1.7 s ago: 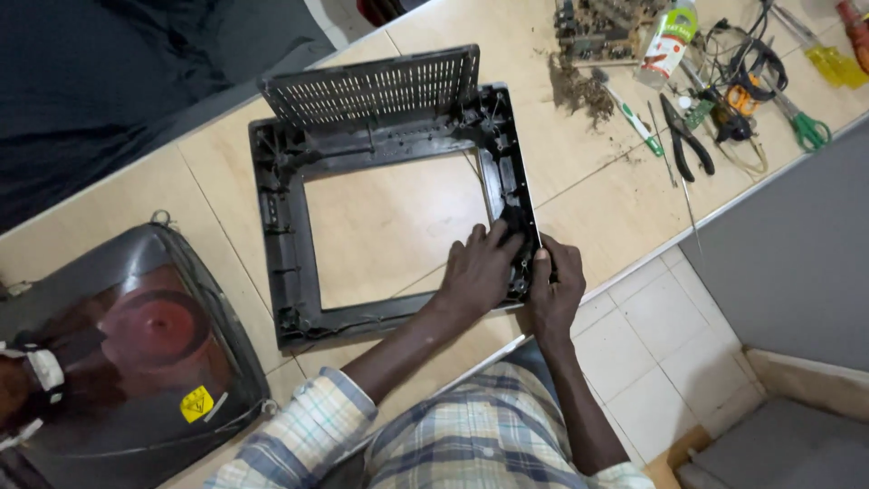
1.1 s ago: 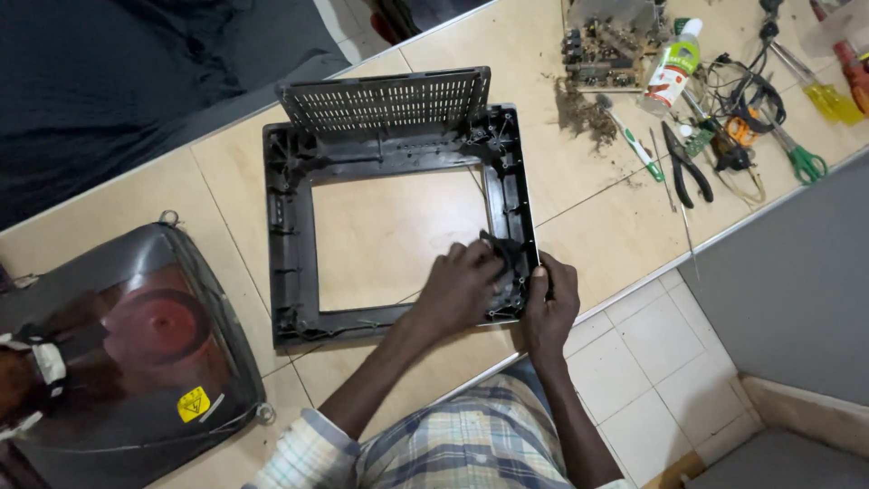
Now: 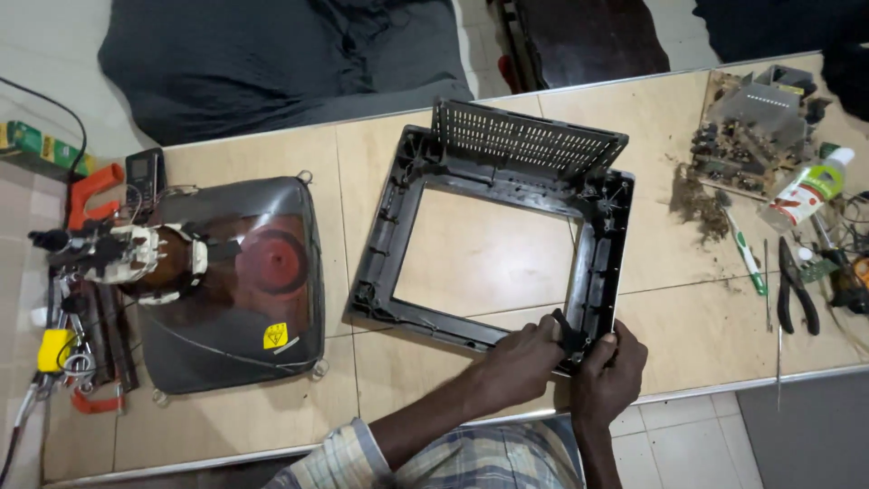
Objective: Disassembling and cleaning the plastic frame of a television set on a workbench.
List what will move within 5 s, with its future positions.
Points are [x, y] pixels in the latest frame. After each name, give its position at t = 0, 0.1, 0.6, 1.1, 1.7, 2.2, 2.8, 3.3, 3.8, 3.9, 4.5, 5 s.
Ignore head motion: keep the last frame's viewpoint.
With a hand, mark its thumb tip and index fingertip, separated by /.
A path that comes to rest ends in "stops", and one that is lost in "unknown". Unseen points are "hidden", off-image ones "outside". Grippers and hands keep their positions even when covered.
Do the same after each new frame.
small black cleaning cloth: [568, 334] [563, 336] [571, 343] [548, 345] [522, 348] [518, 347] [575, 310] [566, 360] [564, 356] [558, 355] [556, 317] [468, 311]
left hand: [530, 366]/[546, 370] [531, 374]/[539, 371] [583, 393]/[585, 354] [561, 388]/[541, 355] [476, 297]/[453, 283] [433, 314]/[422, 291] [442, 321]/[434, 287] [440, 317]/[436, 284] [434, 308]/[432, 281] [436, 309]/[434, 282] [435, 314]/[436, 285] [433, 322]/[417, 281]
right hand: [612, 339]/[610, 322] [610, 340]/[609, 324] [608, 339]/[606, 329] [615, 341]/[612, 340] [543, 355]/[532, 348] [533, 349]/[522, 351] [591, 309]/[580, 308] [583, 372]/[568, 368] [584, 370]/[577, 353] [586, 371]/[571, 349] [570, 331]/[557, 325] [464, 318]/[459, 318]

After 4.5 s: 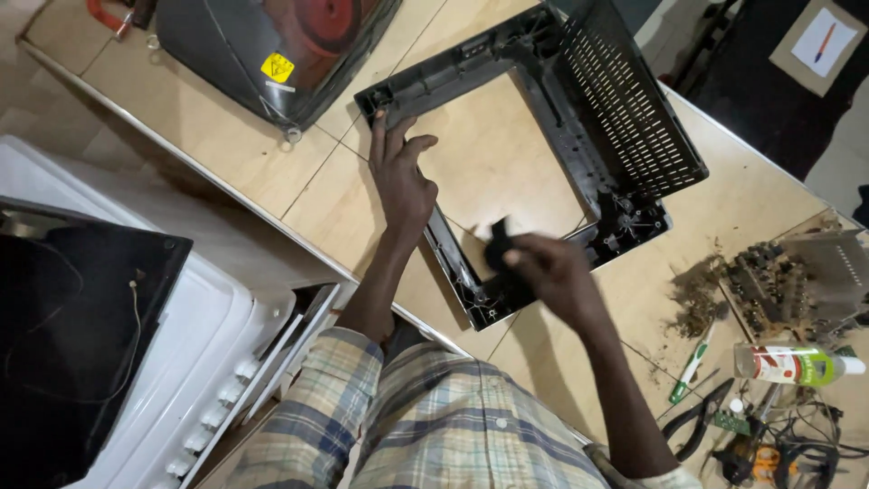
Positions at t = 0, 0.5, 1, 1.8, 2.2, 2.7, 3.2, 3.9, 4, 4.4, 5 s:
black plastic TV frame: [516, 158] [514, 157] [512, 153] [512, 151] [529, 162] [544, 182] [514, 179] [519, 263] [511, 258] [517, 244] [511, 253]
small black cleaning cloth: [501, 249] [441, 196] [451, 242] [437, 224] [445, 246] stops
left hand: [414, 170]/[435, 144] [406, 168]/[423, 117] [386, 157]/[369, 113] [400, 142]/[370, 111] [436, 162]/[397, 123] [427, 162]/[415, 140] [402, 194]/[355, 145] [414, 361]/[360, 345] [406, 379]/[375, 365] [468, 402]/[443, 392] [403, 337]/[372, 320]
right hand: [501, 260]/[496, 249] [432, 194]/[428, 190] [451, 243]/[444, 240] [433, 230]/[427, 217] [531, 250]/[526, 239] [582, 303]/[594, 289] [553, 287]/[577, 286] [630, 276]/[629, 270] [627, 252]/[629, 245] [615, 193]/[632, 197] [664, 203]/[664, 177]

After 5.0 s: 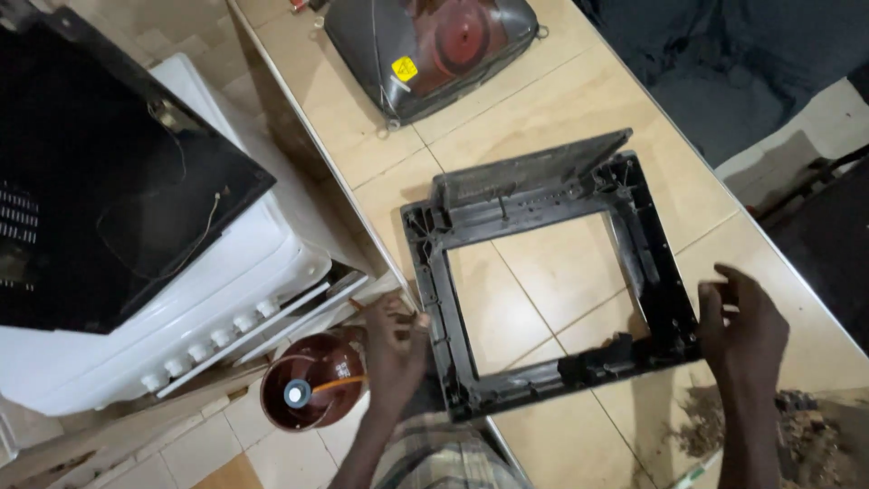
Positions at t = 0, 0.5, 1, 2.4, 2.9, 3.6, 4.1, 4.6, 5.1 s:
black plastic TV frame: [546, 278] [554, 289] [557, 293] [560, 276] [552, 273] [541, 269] [546, 274] [550, 264] [550, 262]
small black cleaning cloth: [597, 359] [593, 368] [579, 362] [543, 360] [532, 367] [490, 373] [493, 370] [478, 361] [470, 341]
left hand: [422, 314]/[400, 291] [450, 337]/[420, 296] [450, 338]/[421, 298] [460, 330]/[433, 293] [461, 331]/[433, 296] [456, 322]/[427, 292] [435, 290]/[410, 255] [434, 289]/[411, 249] [434, 284]/[411, 244]
right hand: [708, 288]/[715, 266] [600, 360]/[605, 342] [607, 354]/[597, 349] [553, 354]/[553, 343] [542, 365]/[547, 352] [493, 364]/[494, 358] [497, 368]/[493, 365] [485, 374]/[471, 364] [487, 354]/[481, 357]

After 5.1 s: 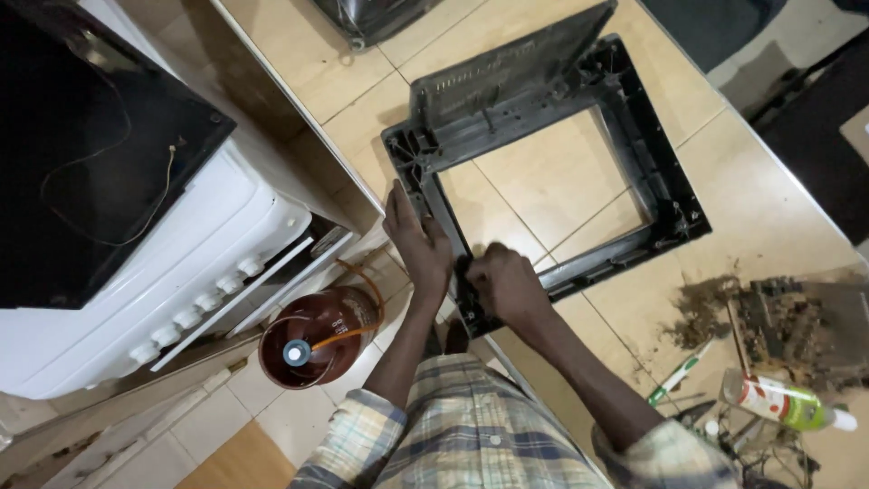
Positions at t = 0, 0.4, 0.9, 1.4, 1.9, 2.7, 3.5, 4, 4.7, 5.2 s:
black plastic TV frame: [540, 177] [536, 171] [533, 173] [540, 177] [545, 184] [547, 189] [546, 173] [560, 172] [551, 151] [556, 157]
small black cleaning cloth: [466, 272] [445, 220] [464, 268] [464, 267] [446, 186] [453, 175] [462, 231] [469, 150] [448, 121] [445, 130]
left hand: [422, 217]/[394, 176] [420, 204]/[392, 174] [422, 205]/[394, 170] [436, 170]/[383, 114] [440, 161]/[389, 111] [448, 149]/[398, 111] [439, 146]/[390, 110] [417, 109]/[399, 100] [425, 90]/[423, 83] [424, 90]/[422, 88]
right hand: [483, 283]/[478, 286] [455, 233]/[443, 221] [477, 282]/[462, 268] [471, 280]/[459, 267] [453, 199]/[441, 189] [445, 215]/[443, 181] [472, 257]/[468, 254] [485, 175]/[482, 161] [434, 149]/[435, 138] [434, 146]/[437, 136]

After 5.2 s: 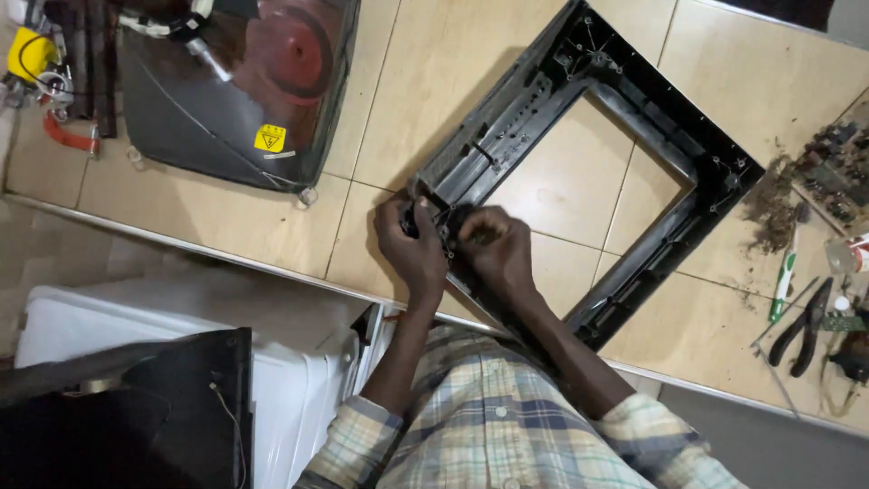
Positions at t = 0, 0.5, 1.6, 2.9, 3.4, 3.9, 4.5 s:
small black cleaning cloth: [459, 223] [456, 226] [465, 210] [458, 221] [485, 185] [507, 154] [536, 144]
right hand: [458, 242]/[457, 235] [455, 248]/[457, 226] [465, 222]/[466, 221] [456, 238]/[469, 231] [481, 195]/[492, 189] [509, 172]/[516, 151] [545, 176]/[537, 144]

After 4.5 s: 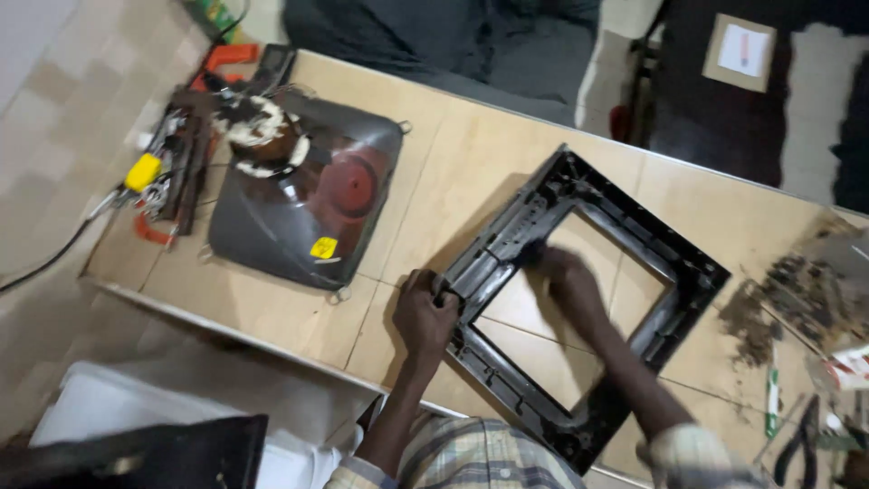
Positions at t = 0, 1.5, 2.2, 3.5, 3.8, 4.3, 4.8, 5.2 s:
black plastic TV frame: [578, 299] [611, 266] [604, 262] [603, 260] [606, 258] [606, 258] [599, 259] [599, 261]
small black cleaning cloth: [535, 255] [547, 236] [572, 179] [552, 197] [556, 193] [548, 178] [548, 158] [545, 175]
left hand: [444, 297]/[436, 295] [488, 291]/[493, 255] [485, 289]/[487, 256] [488, 292]/[489, 263] [484, 292]/[486, 261] [485, 297]/[487, 267] [478, 297]/[479, 265] [484, 300]/[485, 267]
right hand: [543, 282]/[536, 255] [546, 259]/[551, 246] [565, 204]/[568, 187] [558, 211]/[555, 201] [560, 233]/[550, 216] [548, 191]/[551, 164] [528, 186]/[540, 160] [533, 197]/[531, 172]

